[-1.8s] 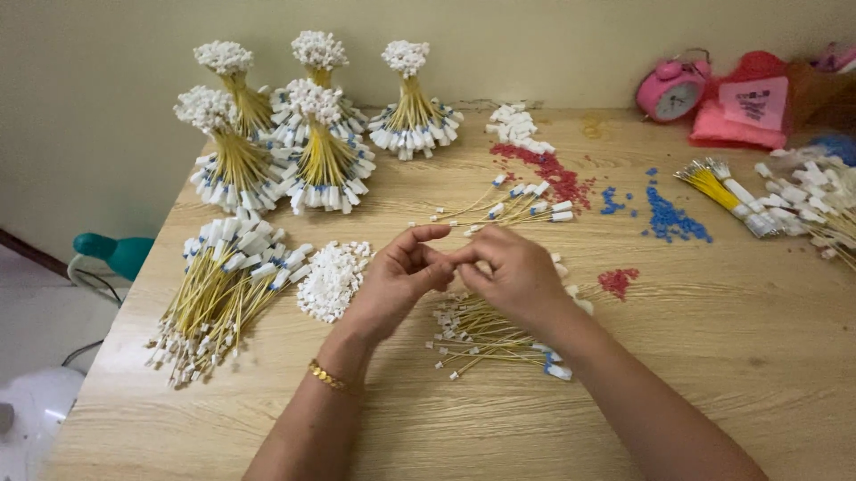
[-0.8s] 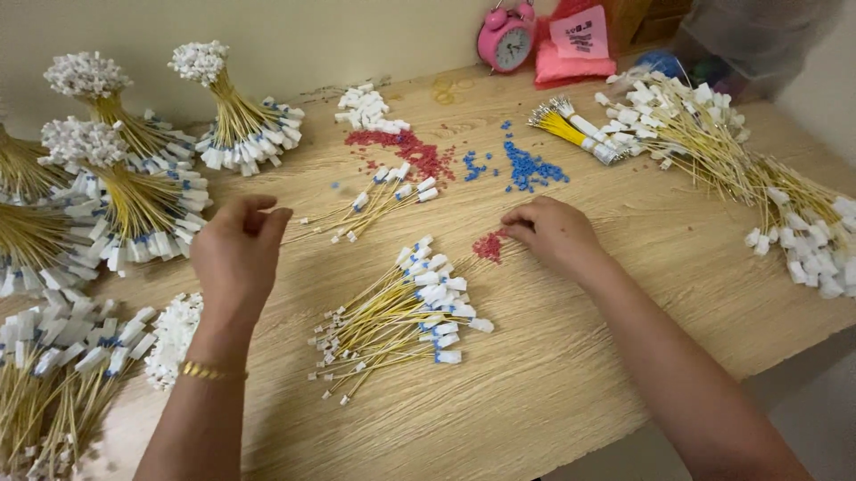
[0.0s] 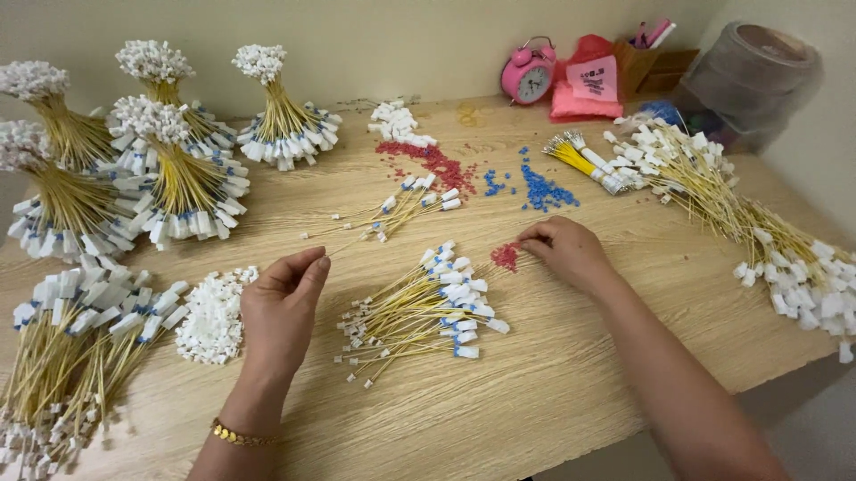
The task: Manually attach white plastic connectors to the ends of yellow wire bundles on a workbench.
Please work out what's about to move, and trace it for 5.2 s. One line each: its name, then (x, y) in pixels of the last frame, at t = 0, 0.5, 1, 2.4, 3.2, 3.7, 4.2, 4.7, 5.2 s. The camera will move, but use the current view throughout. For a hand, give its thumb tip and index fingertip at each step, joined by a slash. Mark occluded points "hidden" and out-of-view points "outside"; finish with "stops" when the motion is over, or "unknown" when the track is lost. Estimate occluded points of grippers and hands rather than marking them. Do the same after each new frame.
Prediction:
yellow wire with white connectors: (342, 247) (341, 252) (341, 252) (332, 256) (344, 273) (348, 277) stops
left hand: (324, 263)/(323, 254) (322, 267)/(324, 256) (323, 267)/(324, 258) (314, 269)/(314, 255) (332, 279)/(326, 253) (335, 282)/(329, 253) stops
right hand: (524, 245)/(523, 241) (523, 241)/(524, 239) (521, 239)/(527, 239) (366, 263)/(358, 257) (344, 280)/(341, 269) (344, 282)/(345, 277) (351, 288)/(348, 280) stops

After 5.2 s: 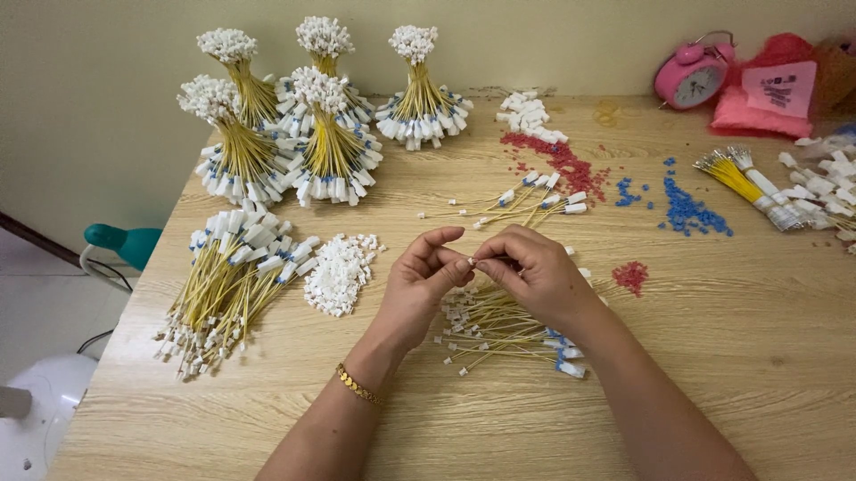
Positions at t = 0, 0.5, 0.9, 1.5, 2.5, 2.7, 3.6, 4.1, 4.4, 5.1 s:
yellow wire with white connectors: (472, 262) (472, 264) (473, 263) (454, 283) (485, 269) (485, 269) (485, 269) hidden hidden hidden
yellow wire with white connectors: hidden hidden hidden hidden (483, 203) (492, 226) (466, 242) (468, 253) (470, 257) (468, 261)
left hand: (463, 263)/(460, 233) (465, 264)/(464, 234) (467, 264)/(463, 229) (431, 248)/(432, 227) (466, 197)/(463, 194) (445, 231)/(442, 224) (454, 247)/(459, 240) (457, 257)/(453, 234) (461, 259)/(456, 235) (463, 265)/(460, 235)
right hand: (481, 266)/(478, 258) (479, 270)/(475, 263) (484, 268)/(478, 261) (464, 286)/(460, 278) (666, 284)/(646, 271) (685, 277)/(677, 269) (611, 252)/(611, 246) (482, 254)/(474, 242) (477, 263)/(474, 250) (475, 271)/(472, 262)

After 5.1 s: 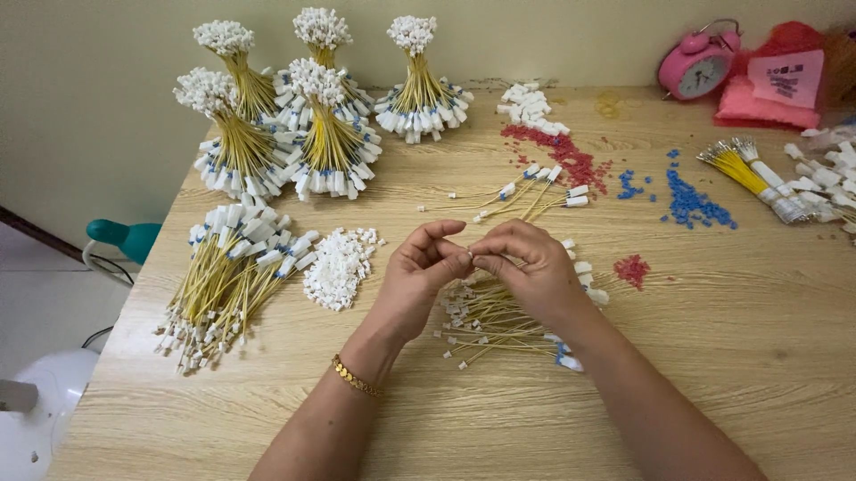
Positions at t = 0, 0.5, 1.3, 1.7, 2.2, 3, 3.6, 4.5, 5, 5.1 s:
yellow wire with white connectors: (469, 254) (466, 260) (488, 263) (488, 263) hidden hidden hidden hidden hidden hidden
yellow wire with white connectors: hidden hidden (447, 198) (472, 225) (458, 229) (460, 247) (467, 257) (464, 266) hidden hidden
left hand: (464, 258)/(462, 228) (465, 259)/(468, 227) (430, 201)/(422, 199) (440, 236)/(438, 231) (439, 240)/(442, 236) (452, 252)/(452, 230) (460, 259)/(460, 231) (462, 271)/(463, 234) (451, 191)/(447, 169) (452, 189)/(451, 173)
right hand: (476, 264)/(474, 255) (474, 269)/(472, 259) (668, 276)/(666, 266) (662, 280)/(670, 278) (624, 246)/(626, 247) (478, 250)/(476, 240) (470, 261)/(475, 249) (468, 270)/(467, 264) (686, 256)/(678, 241) (680, 278)/(671, 264)

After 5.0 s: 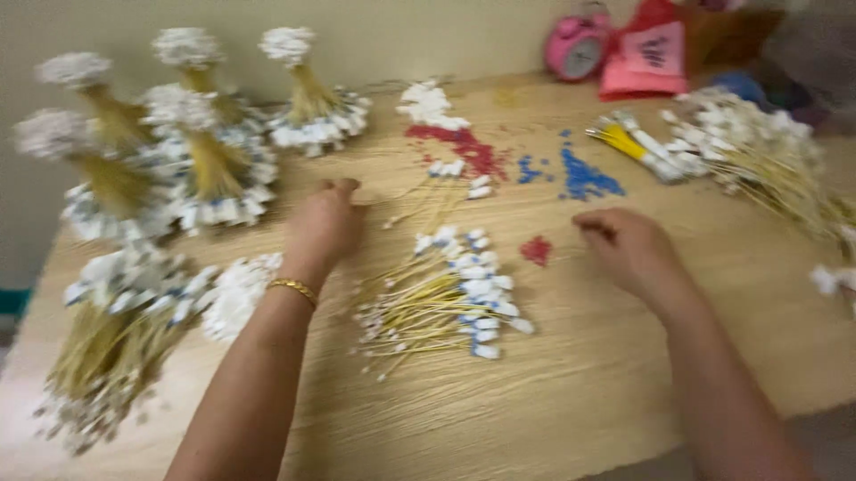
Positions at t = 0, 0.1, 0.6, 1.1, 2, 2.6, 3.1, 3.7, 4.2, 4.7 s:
yellow wire with white connectors: (395, 195) (401, 198) (367, 199) (372, 244) (359, 265) (365, 266) (370, 272) (371, 280) (377, 284) hidden
left hand: (359, 207)/(352, 185) (362, 204)/(359, 187) (337, 212)/(331, 207) (339, 252)/(342, 244) (349, 267)/(349, 252) (357, 271)/(353, 249) (363, 275)/(356, 247) (369, 284)/(359, 244) (373, 286)/(368, 243) (373, 243)/(365, 228)
right hand: (587, 234)/(580, 221) (589, 255)/(580, 243) (597, 253)/(591, 243) (574, 267)/(579, 262) (384, 261)/(376, 252) (389, 265)/(386, 254) (378, 274)/(371, 264) (376, 286)/(375, 278) (384, 285)/(381, 281) (542, 252)/(537, 234)

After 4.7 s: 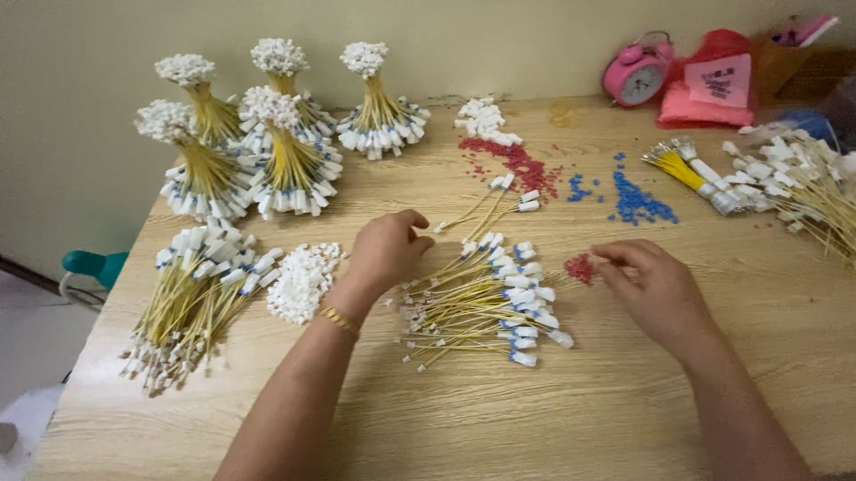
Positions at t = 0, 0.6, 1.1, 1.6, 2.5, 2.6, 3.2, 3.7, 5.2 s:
yellow wire with white connectors: (471, 211) (447, 212) (414, 237) (407, 254) (427, 275) (429, 278) (428, 282) (447, 274) hidden
yellow wire with white connectors: hidden (497, 214) (497, 214) (497, 214) (497, 214) (497, 214) (497, 214) (497, 214) (434, 205)
left hand: (429, 241)/(422, 226) (426, 219)/(418, 219) (389, 248)/(389, 244) (385, 255)/(392, 244) (421, 279)/(420, 250) (422, 279)/(420, 249) (426, 286)/(426, 253) (428, 269)/(424, 262) (399, 205)/(392, 203)
right hand: (596, 268)/(593, 250) (613, 290)/(614, 277) (615, 282)/(625, 280) (462, 268)/(457, 260) (429, 278)/(432, 273) (429, 281)/(428, 276) (433, 286)/(426, 280) (631, 265)/(629, 250) (619, 268)/(622, 260)

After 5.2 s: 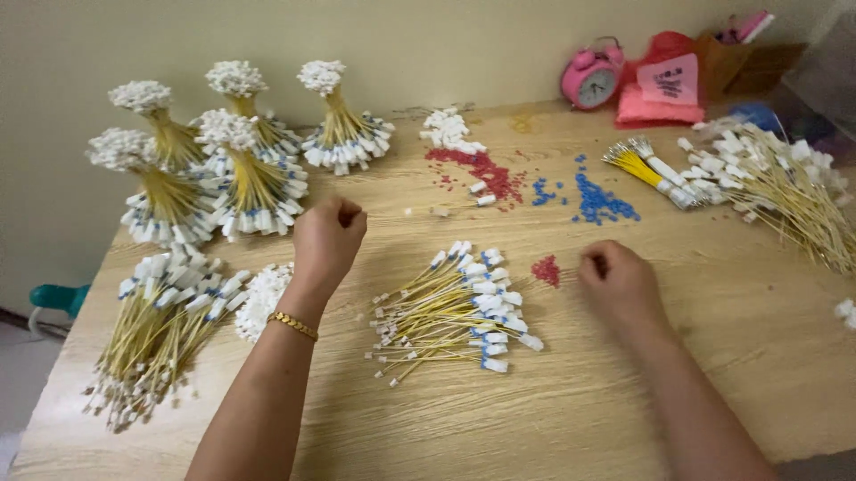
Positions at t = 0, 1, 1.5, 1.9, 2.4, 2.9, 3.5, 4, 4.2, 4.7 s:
yellow wire with white connectors: (399, 212) (392, 275) (395, 281) (395, 283) (395, 286) (401, 291) (411, 283) hidden hidden hidden
left hand: (363, 215)/(356, 214) (379, 280)/(376, 256) (384, 285)/(383, 260) (383, 285)/(382, 256) (387, 291)/(389, 263) (389, 295)/(388, 260) (380, 295)/(382, 289) (404, 227)/(402, 223) stops
right hand: (584, 264)/(587, 256) (393, 276)/(394, 267) (393, 285)/(397, 279) (399, 292)/(395, 282) (402, 293)/(400, 286) (411, 293)/(404, 288) (509, 267)/(501, 248) (587, 286)/(577, 274) (571, 297)/(554, 288) (596, 266)/(600, 256)

